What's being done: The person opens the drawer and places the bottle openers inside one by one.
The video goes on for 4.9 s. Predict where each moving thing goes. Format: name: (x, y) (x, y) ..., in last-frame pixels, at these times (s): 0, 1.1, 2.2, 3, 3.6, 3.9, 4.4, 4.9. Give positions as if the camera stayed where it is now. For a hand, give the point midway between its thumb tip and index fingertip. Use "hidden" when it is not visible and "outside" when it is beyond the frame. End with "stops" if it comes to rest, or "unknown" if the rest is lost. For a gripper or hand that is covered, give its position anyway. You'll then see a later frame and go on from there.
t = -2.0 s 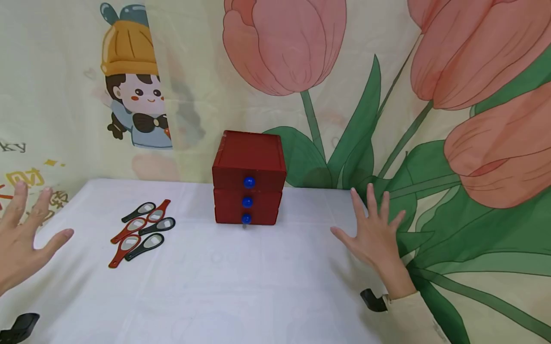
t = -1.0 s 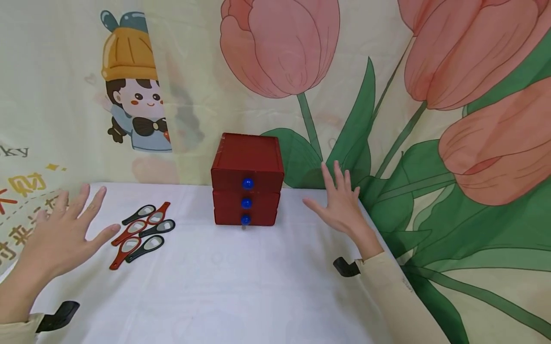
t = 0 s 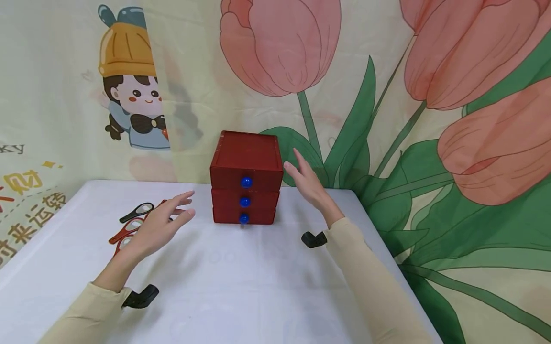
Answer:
red top drawer with blue knob: (246, 179) (246, 179) (247, 179) (246, 181) (246, 185) (246, 186) (247, 190) (246, 192)
left hand: (191, 202) (244, 191) (246, 181) (246, 183) (246, 188) (246, 189) (247, 192) (247, 196)

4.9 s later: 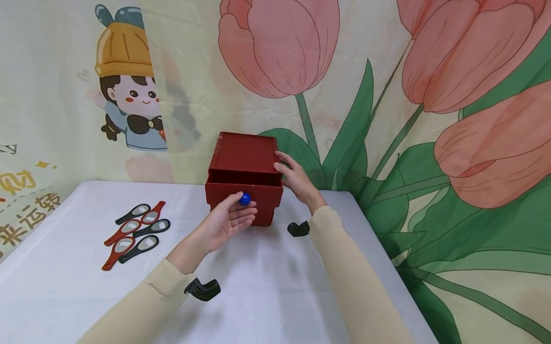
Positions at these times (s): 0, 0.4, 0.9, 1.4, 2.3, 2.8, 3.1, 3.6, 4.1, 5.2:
red top drawer with blue knob: (244, 194) (245, 197) (245, 200) (245, 204) (243, 208) stops
left hand: (245, 198) (246, 201) (245, 205) (245, 208) (243, 214) (243, 214) (244, 215) (234, 225) (200, 232) (147, 234)

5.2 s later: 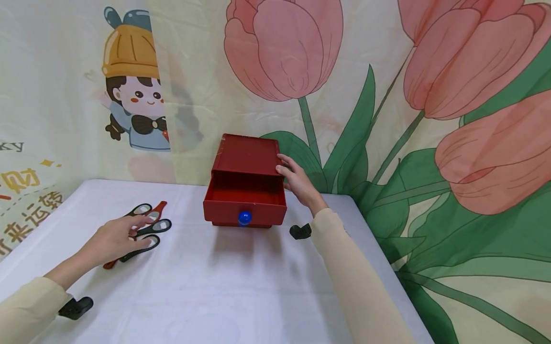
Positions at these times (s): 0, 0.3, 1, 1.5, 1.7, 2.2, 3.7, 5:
black bottle opener: (142, 247) (142, 247) (143, 246) (143, 247) (143, 247) (144, 247) (160, 213) (232, 180)
left hand: (149, 234) (148, 240) (143, 245) (143, 245) (143, 245) (146, 245) (164, 213) (235, 180)

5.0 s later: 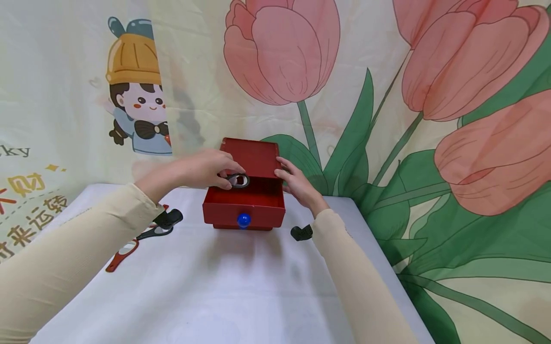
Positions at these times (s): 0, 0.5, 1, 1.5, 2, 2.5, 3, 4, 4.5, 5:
black bottle opener: (231, 182) (247, 189) (257, 197) (260, 201) stops
left hand: (234, 182) (250, 189) (259, 196) (264, 200) (265, 203) (247, 186) (212, 176) (155, 207) (136, 227) (123, 246)

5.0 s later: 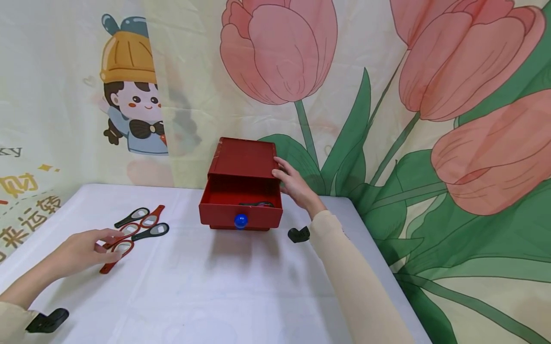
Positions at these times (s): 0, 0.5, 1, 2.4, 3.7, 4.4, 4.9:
red bottle opener: (117, 255) (117, 254) (115, 257) (119, 252) (183, 185) (210, 185) (225, 190)
left hand: (118, 247) (118, 252) (113, 254) (124, 250) (188, 187) (214, 186) (228, 191)

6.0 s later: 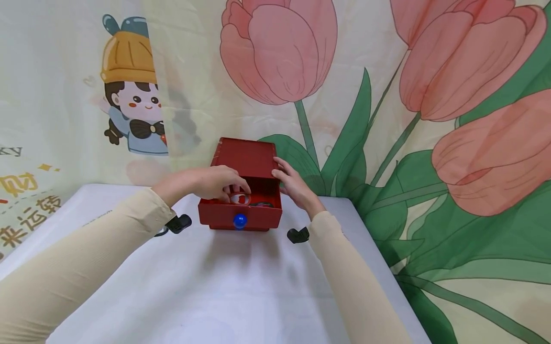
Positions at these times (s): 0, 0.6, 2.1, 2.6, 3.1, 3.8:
left hand: (237, 200) (235, 203) (209, 178) (193, 184) (189, 208) (218, 230)

